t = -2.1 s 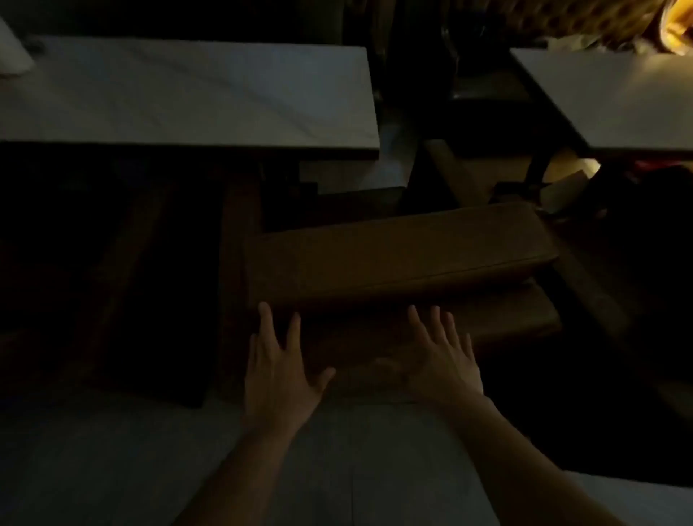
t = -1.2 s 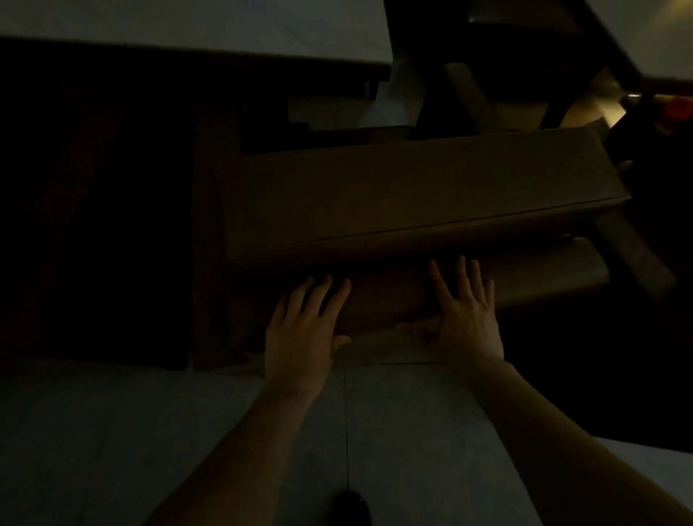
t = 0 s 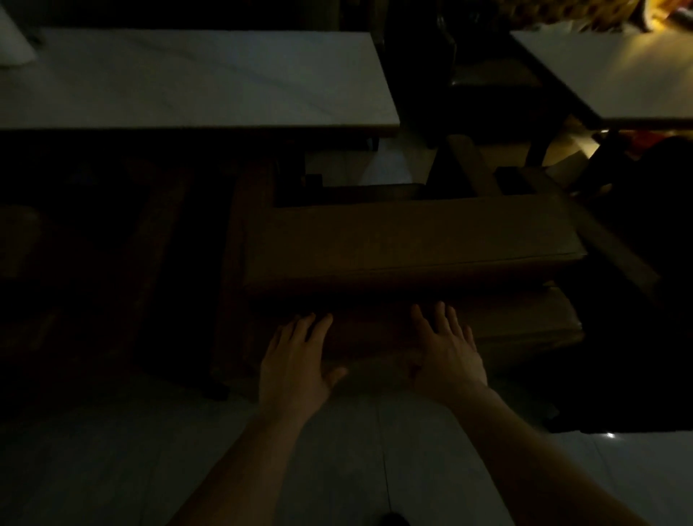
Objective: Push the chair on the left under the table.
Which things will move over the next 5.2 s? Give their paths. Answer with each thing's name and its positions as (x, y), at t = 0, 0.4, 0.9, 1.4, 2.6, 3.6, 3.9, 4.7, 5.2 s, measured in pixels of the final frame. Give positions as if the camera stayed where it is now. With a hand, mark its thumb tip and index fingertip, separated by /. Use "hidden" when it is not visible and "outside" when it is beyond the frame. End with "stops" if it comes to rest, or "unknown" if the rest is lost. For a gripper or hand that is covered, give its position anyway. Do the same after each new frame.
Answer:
brown leather armchair: (406, 260) (516, 265) (516, 265) (516, 265) (516, 265) (516, 265) (516, 265) (516, 265) hidden
brown leather armchair: (644, 260) (644, 260) (644, 260) (644, 260) outside outside outside (686, 235) (686, 235)
left hand: (350, 361)/(327, 307) (440, 350)/(411, 273) outside outside outside outside outside outside outside
right hand: (399, 359)/(418, 298) (496, 359)/(533, 290) outside outside outside outside outside outside outside

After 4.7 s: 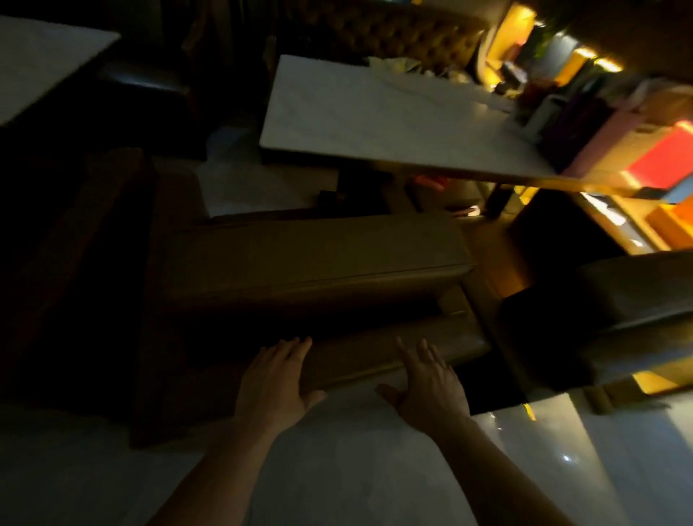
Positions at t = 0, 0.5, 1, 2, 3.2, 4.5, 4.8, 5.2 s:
brown leather armchair: (617, 304) (617, 304) (617, 304) (630, 293) (670, 327) (643, 286) (646, 287) (648, 282)
left hand: (329, 387)/(310, 329) (584, 402)/(553, 338) outside/(671, 352) (674, 359)/(651, 321) outside/(681, 359) (654, 347)/(646, 311) stops
right hand: (377, 382)/(401, 331) (648, 416)/(676, 370) outside outside outside (690, 352)/outside outside outside

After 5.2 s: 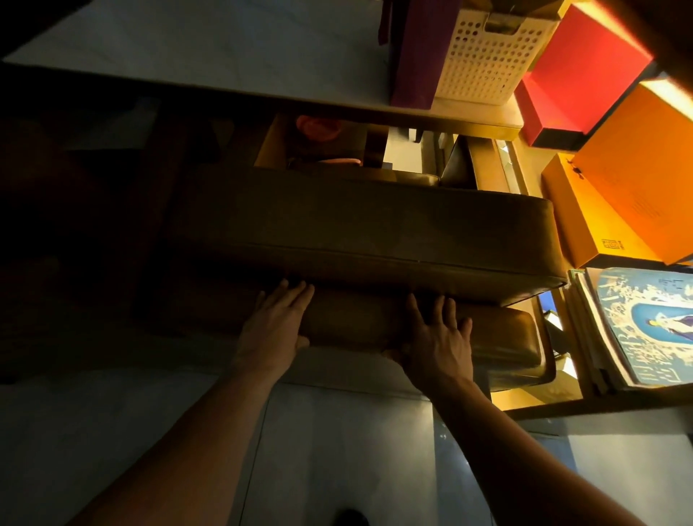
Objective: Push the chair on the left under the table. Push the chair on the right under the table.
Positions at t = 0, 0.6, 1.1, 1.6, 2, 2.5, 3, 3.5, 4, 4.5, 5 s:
brown leather armchair: (54, 217) (54, 217) (54, 217) (54, 217) (54, 217) (54, 217) (84, 210) (74, 202) (24, 191) outside outside
brown leather armchair: (368, 244) (362, 248) (326, 254) stops
left hand: (310, 335)/(311, 279) (313, 332)/(311, 288) (317, 350)/(305, 295) (90, 379)/(92, 295) outside outside outside outside outside outside outside
right hand: (382, 346)/(413, 288) (394, 344)/(415, 292) (387, 346)/(406, 295) (182, 389)/(227, 312) outside outside outside outside outside outside outside

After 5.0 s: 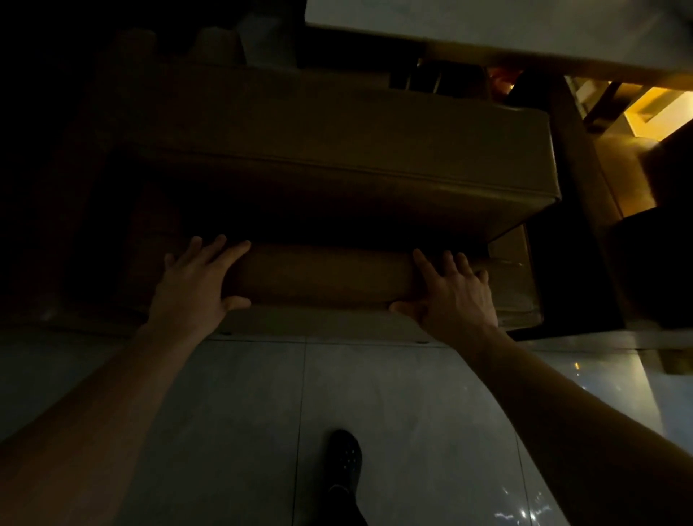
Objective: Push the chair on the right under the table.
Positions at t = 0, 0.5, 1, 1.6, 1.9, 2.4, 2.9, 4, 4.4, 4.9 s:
brown leather armchair: (43, 184) (43, 184) (43, 184) (43, 184) (43, 184) (43, 184) (43, 184) outside outside outside
brown leather armchair: (336, 168) (349, 186) (357, 176) (357, 183) (113, 185) stops
left hand: (251, 297)/(244, 237) (248, 322)/(241, 260) (249, 320)/(240, 256) (247, 306)/(243, 251) (222, 307)/(213, 247) outside outside outside outside outside
right hand: (391, 301)/(420, 244) (393, 326)/(420, 264) (392, 324)/(422, 263) (375, 322)/(404, 262) (328, 319)/(361, 260) (110, 339)/(151, 254) outside outside outside outside

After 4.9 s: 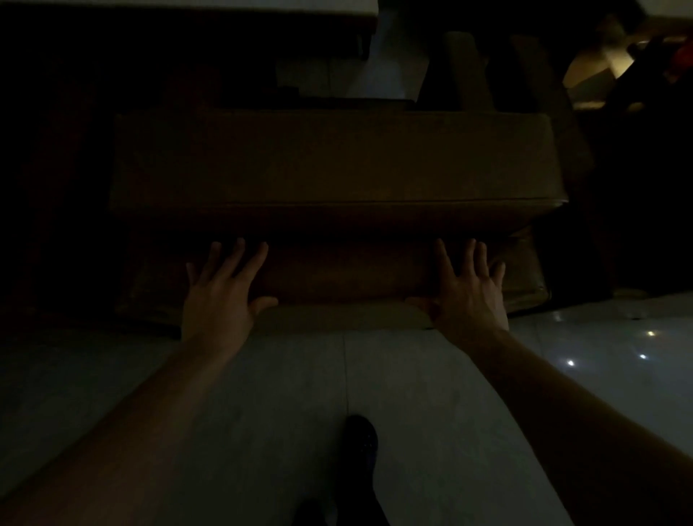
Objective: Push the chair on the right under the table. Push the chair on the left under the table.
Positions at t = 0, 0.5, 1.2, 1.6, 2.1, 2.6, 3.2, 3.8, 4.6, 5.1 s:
brown leather armchair: (338, 187) (341, 190) (347, 206) (374, 199) stops
left hand: (275, 296)/(261, 243) (278, 295)/(261, 240) (288, 297)/(265, 248) (243, 305)/(226, 262) outside outside outside outside outside (259, 304)/(245, 234)
right hand: (408, 292)/(444, 237) (410, 294)/(446, 238) (407, 294)/(445, 235) (371, 310)/(409, 258) (53, 358)/(87, 334) outside outside outside (26, 364)/(69, 290) (337, 297)/(375, 234)

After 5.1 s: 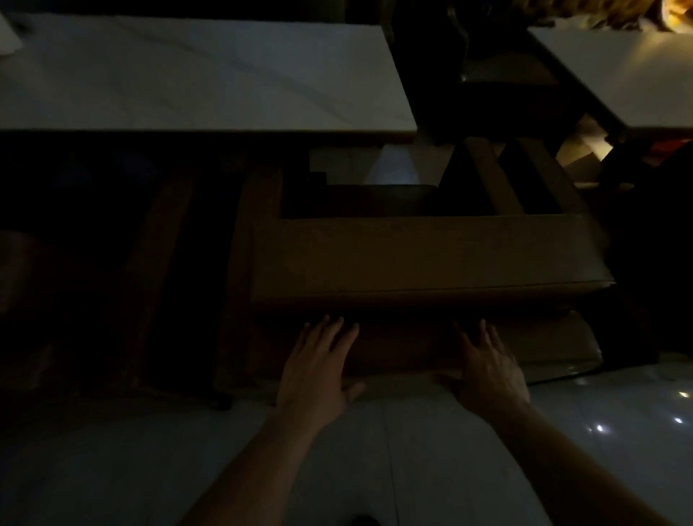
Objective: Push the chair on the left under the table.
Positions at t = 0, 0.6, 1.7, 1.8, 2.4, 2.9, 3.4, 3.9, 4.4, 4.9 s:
brown leather armchair: (428, 273) (433, 271) (422, 294) (421, 294) (410, 273) (407, 276) (393, 278) (400, 279) (396, 283) (396, 283)
left hand: (368, 377)/(354, 316) (352, 366)/(340, 317) (322, 395)/(314, 347) (322, 396)/(315, 349) (314, 371)/(306, 323) (316, 373)/(306, 324) (316, 375)/(305, 328) (314, 374)/(306, 327) (313, 379)/(298, 324) (279, 425)/(252, 333)
right hand: (430, 369)/(456, 313) (419, 369)/(452, 310) (399, 397)/(430, 340) (399, 396)/(431, 339) (389, 378)/(420, 319) (392, 377)/(420, 320) (393, 376)/(419, 320) (392, 375)/(420, 320) (390, 386)/(409, 329) (355, 423)/(385, 339)

